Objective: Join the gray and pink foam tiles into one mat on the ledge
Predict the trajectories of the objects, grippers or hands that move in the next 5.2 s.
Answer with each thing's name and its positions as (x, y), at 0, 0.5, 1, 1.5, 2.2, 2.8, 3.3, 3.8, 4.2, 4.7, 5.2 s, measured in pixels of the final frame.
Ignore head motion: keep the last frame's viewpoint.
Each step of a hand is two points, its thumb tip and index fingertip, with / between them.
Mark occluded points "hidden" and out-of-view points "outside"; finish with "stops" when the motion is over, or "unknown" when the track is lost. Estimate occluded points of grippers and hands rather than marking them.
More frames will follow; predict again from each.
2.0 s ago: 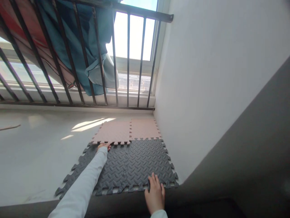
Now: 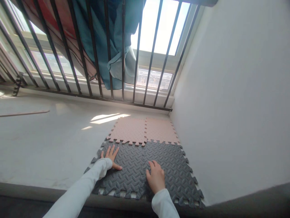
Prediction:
right hand: (148, 170)/(148, 162) (141, 143)/(143, 140) (140, 140)/(140, 139) (143, 138)/(142, 137) (142, 137)/(142, 137) (140, 141)/(142, 138) (133, 141)/(135, 139) (124, 140)/(126, 136) (120, 139)/(121, 136) (119, 134)/(117, 136) (121, 139)/(117, 139)

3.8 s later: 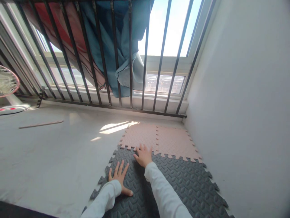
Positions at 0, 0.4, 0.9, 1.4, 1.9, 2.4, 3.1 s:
right hand: (134, 154)/(136, 149) (130, 152)/(131, 149) (129, 147)/(127, 149) (131, 152)/(127, 152) (127, 149)/(124, 145) (127, 153)/(125, 149) (153, 146)/(154, 145)

